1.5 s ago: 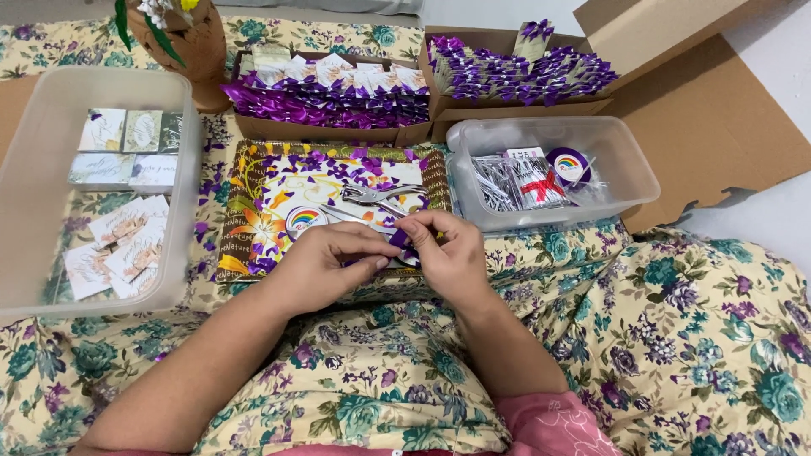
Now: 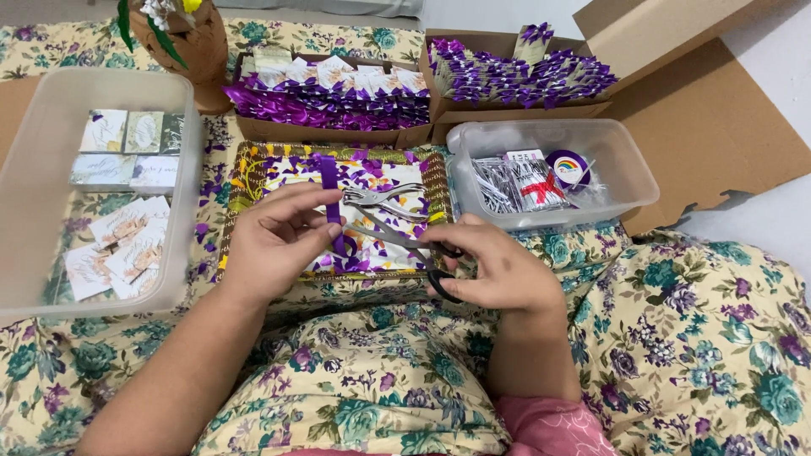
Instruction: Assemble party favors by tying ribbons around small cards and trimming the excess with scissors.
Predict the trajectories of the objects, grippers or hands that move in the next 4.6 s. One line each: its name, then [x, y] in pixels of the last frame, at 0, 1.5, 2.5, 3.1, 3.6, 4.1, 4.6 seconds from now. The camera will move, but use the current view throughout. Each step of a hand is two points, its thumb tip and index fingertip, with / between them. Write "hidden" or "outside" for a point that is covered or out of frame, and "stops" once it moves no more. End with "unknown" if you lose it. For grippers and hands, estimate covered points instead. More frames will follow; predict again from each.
black-handled scissors: [412, 246] [445, 222] [394, 255] [444, 218] [423, 228] [417, 233] [434, 217]
short purple ribbon piece: [329, 187] [340, 182] [365, 253] [360, 235] [362, 255] [377, 262] [370, 254]
long purple ribbon strand from spool: [342, 246] [376, 221] stops
left hand: [327, 231]/[327, 192] [337, 242]/[349, 192] [335, 216]/[325, 195] [356, 234]/[337, 184] [377, 261]/[380, 239] [373, 263]/[381, 252] [367, 257]/[372, 243]
right hand: [435, 285]/[421, 241] [412, 258]/[422, 216] [372, 277]/[380, 251] [394, 247]/[412, 221] [387, 257]/[402, 232] [389, 262]/[398, 233] [391, 253]/[404, 227]

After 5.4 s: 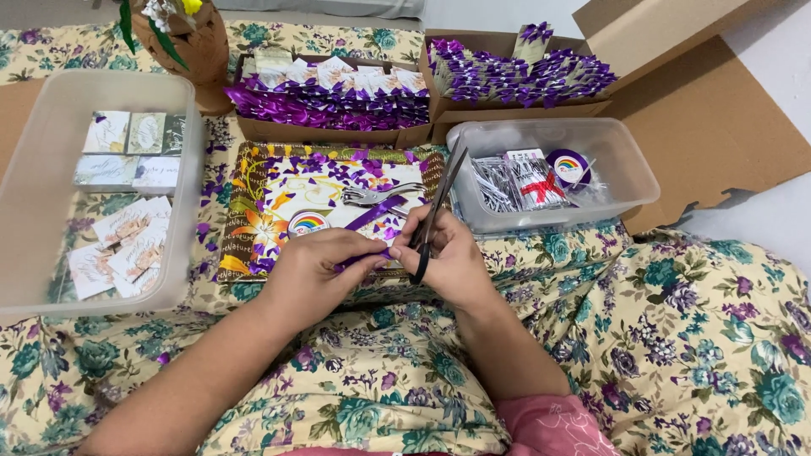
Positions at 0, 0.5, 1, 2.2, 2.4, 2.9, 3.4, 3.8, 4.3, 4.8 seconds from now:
black-handled scissors: [431, 218] [447, 218] [409, 241] [402, 258] [402, 258] [400, 259] [407, 235] [396, 235] [372, 234] [372, 234]
short purple ribbon piece: [367, 258] [348, 255] [345, 248] [333, 253] [331, 252] [334, 254] [354, 239] [357, 242] [373, 263] [381, 256]
left hand: [377, 256]/[386, 244] [373, 257]/[376, 253] [368, 245]/[369, 243] [358, 253]/[361, 250] [356, 249]/[359, 248] [357, 256]/[362, 251] [358, 238]/[364, 225] [360, 245]/[360, 215] [380, 268]/[382, 243] [359, 269]/[366, 258]
right hand: [393, 251]/[406, 227] [398, 241]/[417, 218] [392, 258]/[394, 233] [406, 289]/[407, 247] [403, 287]/[402, 248] [408, 285]/[403, 247] [411, 271]/[410, 232] [412, 268]/[416, 255] [390, 264]/[383, 251] [411, 243]/[401, 237]

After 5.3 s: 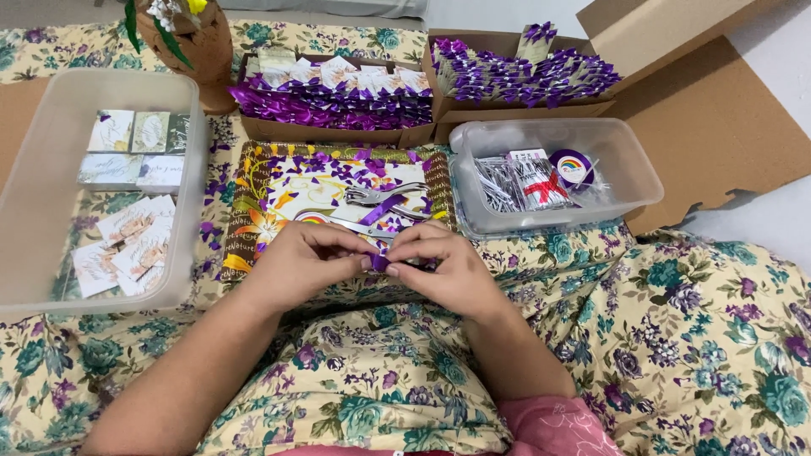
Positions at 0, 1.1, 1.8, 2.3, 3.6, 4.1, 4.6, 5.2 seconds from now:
short purple ribbon piece: [378, 262] [377, 234] [380, 244] [383, 251] [386, 258] [376, 255] [374, 253] [380, 257]
left hand: [368, 266]/[374, 254] [383, 244]/[373, 230] [378, 263]/[374, 227] [379, 264]/[375, 235] [381, 266]/[383, 247] [373, 260]/[371, 244] [370, 253]/[367, 238] [375, 266]/[372, 248]
right hand: [394, 269]/[388, 262] [386, 246]/[386, 232] [395, 247]/[385, 217] [390, 255]/[386, 236] [395, 254]/[391, 244] [495, 165]/[490, 159] [498, 198]/[498, 198] [504, 183]/[505, 185]

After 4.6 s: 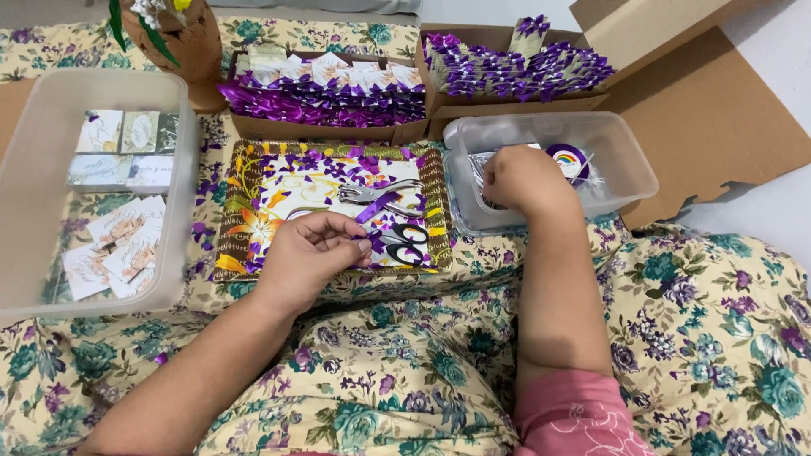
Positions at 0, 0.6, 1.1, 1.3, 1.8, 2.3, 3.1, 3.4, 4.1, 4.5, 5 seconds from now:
short purple ribbon piece: [370, 251] [375, 255] [389, 253] [389, 246] [373, 223] [366, 224] [370, 231] [373, 237] [375, 239] stops
silver twist tie: hidden hidden [510, 172] [511, 173] [375, 237] [369, 243] [369, 250] [374, 260] stops
left hand: [365, 250]/[362, 235] [371, 264]/[367, 246] [382, 264]/[381, 249] [384, 256]/[383, 243] [364, 229]/[357, 216] [367, 231]/[357, 218] [370, 240]/[362, 225] [372, 248]/[368, 231] [377, 251]/[369, 236] stops
right hand: [494, 194]/[494, 193] [499, 179]/[500, 180] [512, 178]/[510, 177] [500, 172]/[495, 161] [384, 244]/[376, 219] [373, 253]/[373, 212] [374, 249]/[369, 208] [379, 241]/[377, 227] [383, 237]/[383, 230] [386, 239]/[385, 236] [379, 252]/[377, 216]

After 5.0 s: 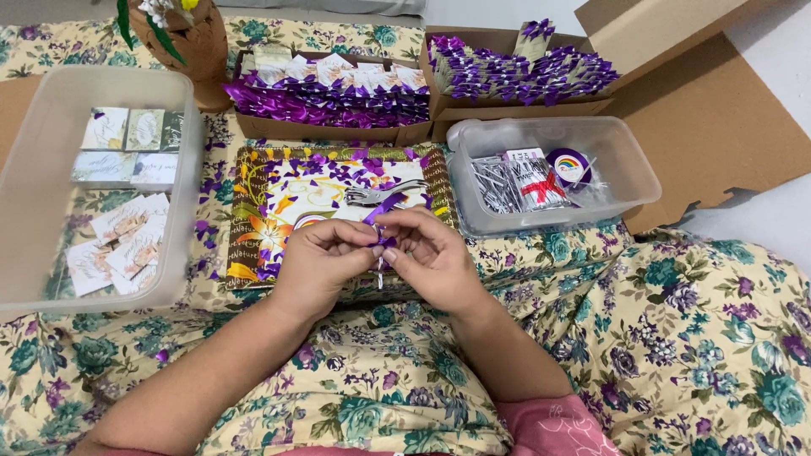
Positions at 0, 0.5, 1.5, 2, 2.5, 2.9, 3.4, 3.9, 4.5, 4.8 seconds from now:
short purple ribbon piece: [383, 242] [377, 248] [361, 233] [367, 236] [358, 233] [359, 233] [359, 232] [364, 231] [365, 235] [354, 241]
silver twist tie: [380, 265] [379, 269] [368, 251] [372, 253] [366, 251] [368, 253] [366, 252] [375, 252] stops
left hand: [379, 256]/[373, 240] [377, 254]/[368, 241] [369, 240]/[359, 215] [365, 239]/[355, 217] [356, 236]/[351, 211] [362, 236]/[349, 204] [357, 233]/[326, 191] [356, 230]/[355, 209] [359, 244]/[357, 232] [366, 236]/[363, 224]
right hand: [383, 252]/[381, 216] [381, 253]/[376, 241] [369, 251]/[368, 246] [369, 266]/[372, 261] [370, 260]/[368, 255] [368, 260]/[368, 253] [365, 264]/[367, 260] [381, 254]/[381, 251] [371, 263]/[371, 258] [372, 262]/[370, 256]

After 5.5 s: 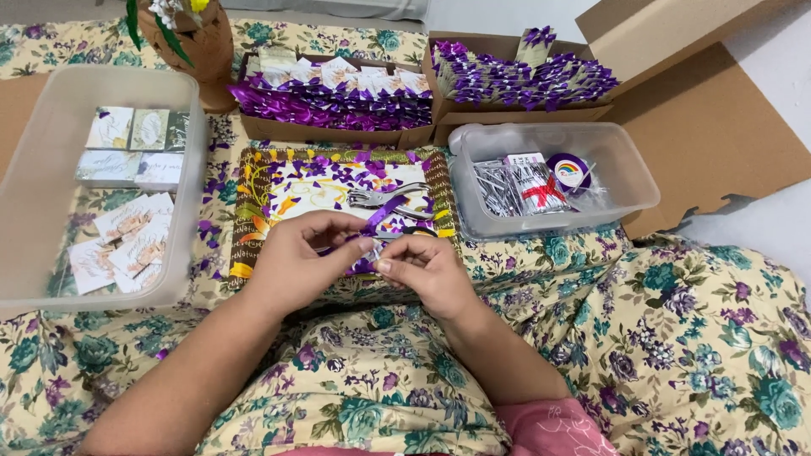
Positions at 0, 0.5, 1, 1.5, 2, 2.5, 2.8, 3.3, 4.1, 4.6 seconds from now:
short purple ribbon piece: [365, 241] [366, 241] [370, 242] [371, 237] [374, 243] [374, 250] [375, 254] [377, 257] [378, 241] [375, 264]
silver twist tie: [376, 255] [370, 253] [373, 253] [375, 254] [375, 258] [391, 276] [386, 281] [386, 279] [386, 274] hidden
left hand: [364, 247]/[363, 229] [359, 242]/[362, 231] [365, 233]/[367, 236] [362, 240]/[369, 224] [366, 241]/[365, 236] [377, 263]/[376, 241] [379, 256]/[380, 251] [368, 258]/[374, 251] [367, 247]/[374, 244] [377, 264]/[384, 258]
right hand: [378, 264]/[377, 261] [371, 257]/[369, 248] [373, 260]/[373, 255] [374, 253]/[373, 248] [371, 262]/[368, 253] [387, 248]/[388, 240] [384, 250]/[385, 246] [387, 246]/[387, 243] [385, 257]/[378, 247] [382, 267]/[377, 263]

